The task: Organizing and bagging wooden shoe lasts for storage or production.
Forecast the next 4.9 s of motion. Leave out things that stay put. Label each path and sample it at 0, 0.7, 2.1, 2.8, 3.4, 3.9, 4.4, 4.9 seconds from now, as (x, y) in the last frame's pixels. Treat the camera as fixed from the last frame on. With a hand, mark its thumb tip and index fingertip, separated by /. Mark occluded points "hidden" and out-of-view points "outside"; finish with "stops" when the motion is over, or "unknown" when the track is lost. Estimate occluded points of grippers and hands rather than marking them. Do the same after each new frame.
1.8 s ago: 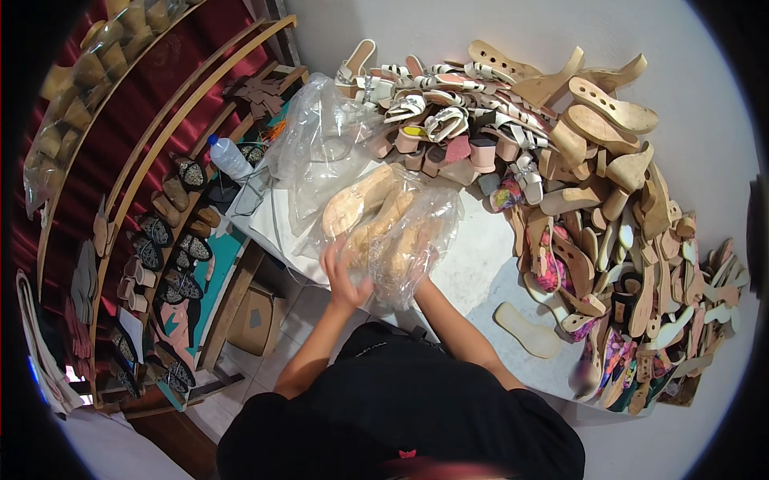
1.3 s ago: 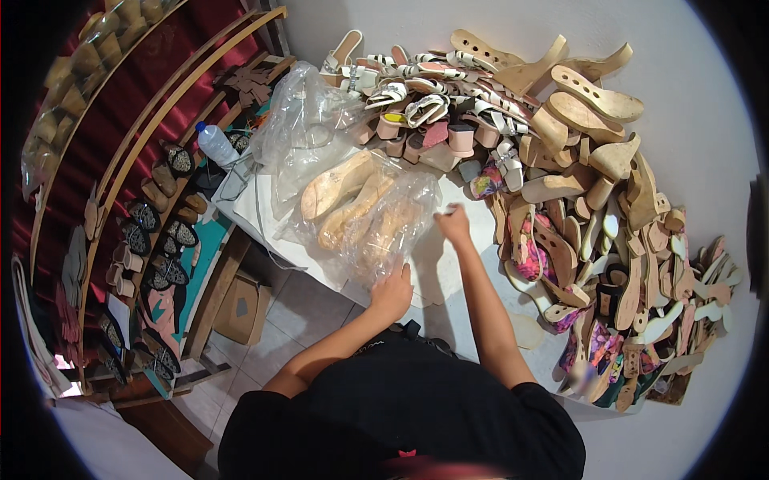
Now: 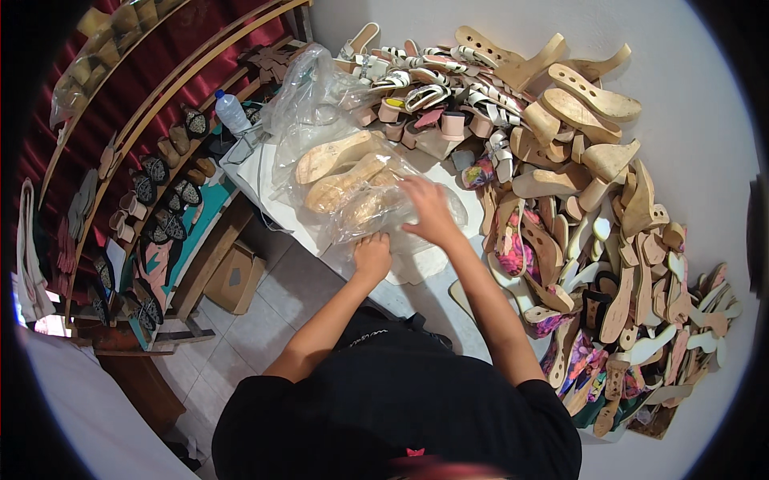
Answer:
left hand: (386, 247)/(383, 236) (314, 224)/(316, 224) (351, 237)/(341, 233) (353, 234)/(340, 238) (363, 255)/(350, 251) (371, 271)/(361, 260) (371, 253)/(361, 229) (342, 252)/(342, 237)
right hand: (406, 225)/(405, 182) (369, 238)/(391, 209) (361, 224)/(399, 196) (356, 226)/(385, 193) (358, 221)/(377, 192) (425, 246)/(436, 227) (438, 221)/(443, 210) (477, 210)/(480, 203)

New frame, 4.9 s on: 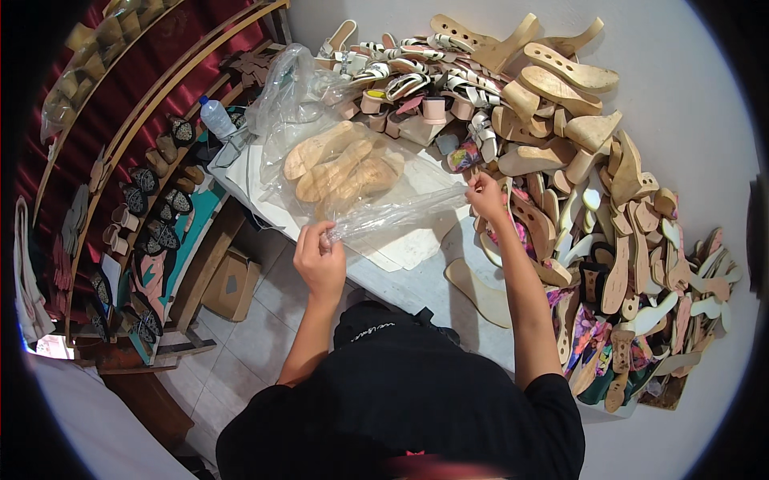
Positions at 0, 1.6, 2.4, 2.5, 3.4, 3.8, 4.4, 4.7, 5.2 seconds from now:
clear plastic bag of wooden lasts: (361, 186) (386, 201) (391, 191) (393, 191) (381, 192) stops
wooden wedge last with drilled holes: (463, 34) (463, 34) (463, 34) (463, 34) (463, 34) (463, 34) (472, 40) (476, 45) outside
wooden wedge last with drilled holes: (506, 48) (506, 48) (506, 48) (506, 48) (515, 42) (507, 44) (509, 39) (534, 34) (595, 81)
left hand: (334, 239)/(333, 223) (437, 308)/(436, 306) (473, 259)/(477, 227) (481, 249)/(484, 224) (511, 64)/(493, 38) (475, 58)/(482, 44) (449, 46)/(452, 32) (452, 49)/(452, 33) (471, 11)/(454, 1)
right hand: (466, 193)/(468, 185) (508, 200)/(515, 193) (547, 219)/(548, 214) (572, 208)/(571, 203) (578, 53)/(596, 45) (515, 42)/(530, 16) (498, 54)/(524, 18) (514, 56)/(540, 18) (592, 72)/(616, 53)

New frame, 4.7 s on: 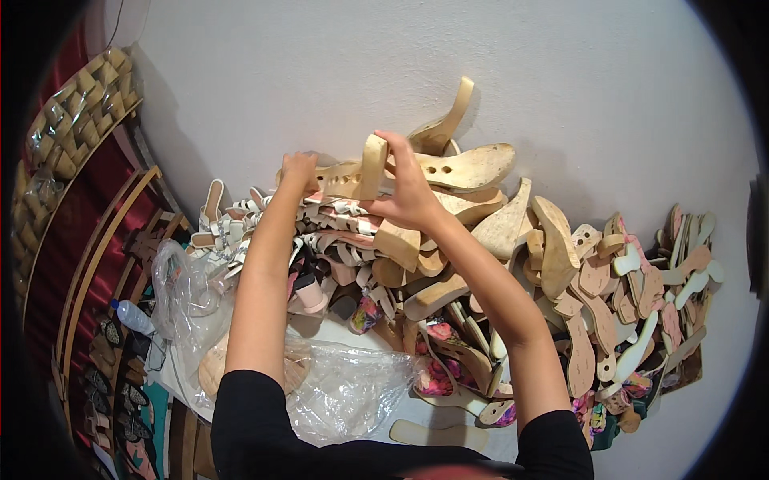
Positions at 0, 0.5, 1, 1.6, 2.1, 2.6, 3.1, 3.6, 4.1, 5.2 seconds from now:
clear plastic bag of wooden lasts: (310, 382) (310, 382) (310, 382) (310, 382) (310, 382) (310, 382) (310, 382) (310, 382) (295, 388) (279, 417)
wooden wedge last with drilled holes: (334, 179) (307, 132) (344, 349) (332, 407) (346, 420) (367, 414) (374, 423) (416, 446) (414, 436) (396, 464)
wooden wedge last with drilled holes: (374, 168) (476, 216) (462, 419) outside (378, 453) (399, 449) (401, 458) (438, 472) (445, 450) (451, 466)
left hand: (315, 187)/(311, 165) (304, 151)/(285, 143) (340, 304)/(363, 299) (322, 359)/(367, 347) (348, 378)/(395, 364) (378, 395)/(393, 377) (402, 422)/(384, 401) (376, 457)/(349, 444) (346, 427)/(345, 423) (318, 428)/(305, 414)
right hand: (364, 202)/(379, 131) (467, 193)/(496, 129) (483, 371)/(495, 210) (406, 467)/outside (403, 458)/(359, 470) (421, 405)/(406, 379) (427, 442)/(401, 413) (463, 450)/(435, 432) (452, 424)/(439, 424) (466, 434)/(432, 432)

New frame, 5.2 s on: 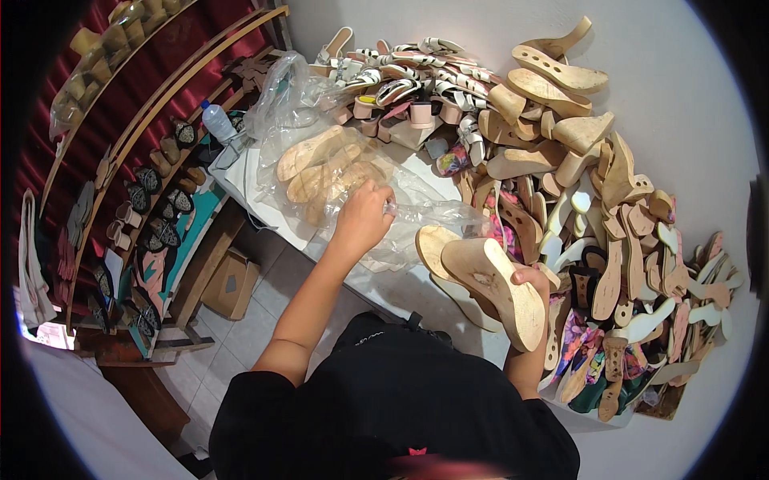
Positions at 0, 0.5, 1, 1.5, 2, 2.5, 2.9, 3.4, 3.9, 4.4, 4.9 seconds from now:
clear plastic bag of wooden lasts: (358, 194) (360, 193) (351, 194) (355, 192) (355, 193) (350, 192) (344, 192) (344, 192) (345, 194) (340, 195) (349, 199)
wooden wedge last with drilled holes: (451, 266) (416, 251) (389, 213) (378, 215) (379, 213) (367, 213) (365, 212) (362, 212) (361, 213) (365, 216) (365, 209)
wooden wedge last with drilled holes: (499, 286) (429, 253) (398, 206) (383, 209) (384, 206) (372, 207) stops
left hand: (393, 211)/(389, 193) (419, 210)/(417, 204) (411, 219)/(418, 210) (384, 255)/(377, 218) (357, 254)/(352, 243) (380, 248)/(374, 233) (381, 256)/(381, 241) (378, 248)/(376, 242) (403, 274)/(383, 250) (392, 262)/(383, 255) (393, 292)/(398, 268)
right hand: (514, 271)/(482, 266) (430, 214)/(410, 226) (431, 191)/(396, 196) (407, 203)/(372, 202) (411, 196)/(377, 193) (399, 193)/(371, 194) (397, 196)/(371, 198) (388, 186)/(365, 190) (389, 187)/(369, 192) (384, 199)/(381, 201) (405, 257)/(412, 253)

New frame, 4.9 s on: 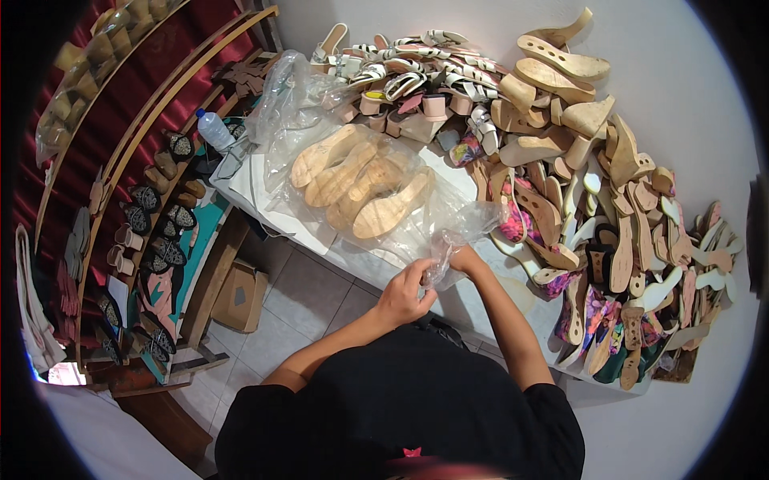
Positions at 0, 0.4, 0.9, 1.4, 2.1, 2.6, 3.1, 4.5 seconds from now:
wooden wedge shoe last: (624, 151) (624, 151) (624, 151) (624, 151) (626, 152) (623, 148) (645, 164) (608, 192)
wooden wedge shoe last: (604, 142) (604, 142) (604, 142) (604, 142) (604, 142) (608, 139) (613, 141) (558, 225)
left hand: (431, 287)/(435, 262) (458, 299)/(454, 296) (444, 241)/(444, 231) (472, 282)/(474, 248) (584, 175)/(577, 163) (609, 135)/(596, 146) (602, 137)/(601, 144) (524, 261)/(538, 204)
right hand: (429, 251)/(434, 246) (479, 270)/(488, 269) (465, 217)/(457, 228) (567, 197)/(562, 198) (617, 164)/(634, 168) (608, 162)/(630, 164) (640, 176)/(641, 178) (602, 221)/(581, 193)

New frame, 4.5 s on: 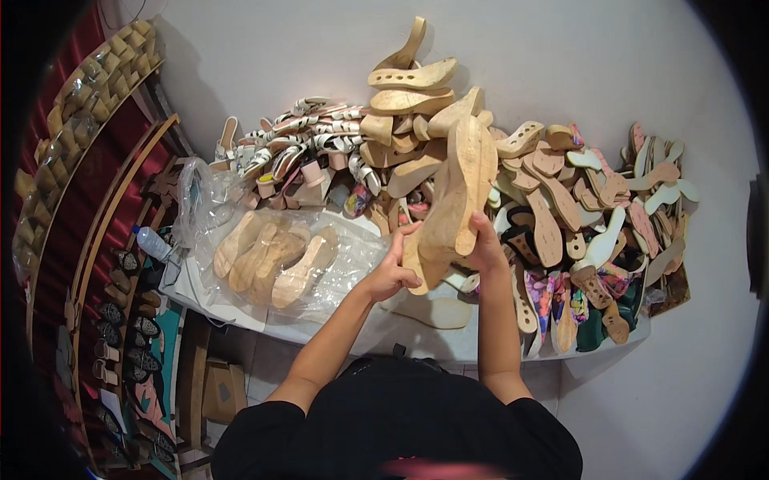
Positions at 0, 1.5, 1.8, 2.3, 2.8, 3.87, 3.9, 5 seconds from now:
wooden wedge shoe last: (473, 180) (397, 250) (382, 244) (407, 283) (392, 293) (344, 261) (344, 260) (333, 259)
wooden wedge shoe last: (435, 234) (381, 255) (375, 251) (399, 301) (415, 324) (336, 279) (335, 280) (324, 293)
left hand: (418, 280)/(417, 222) (342, 306)/(351, 286) (315, 306)/(310, 289) (289, 284)/(288, 279) (317, 291)/(301, 295) (331, 291)/(332, 288) (337, 295)/(337, 292) (383, 320)/(374, 316)
right hand: (476, 211)/(454, 193) (408, 226)/(379, 234) (398, 227)/(372, 227) (419, 252)/(392, 271) (421, 268)/(398, 287) (356, 254)/(335, 262) (354, 253)/(334, 262) (331, 259)/(341, 254)

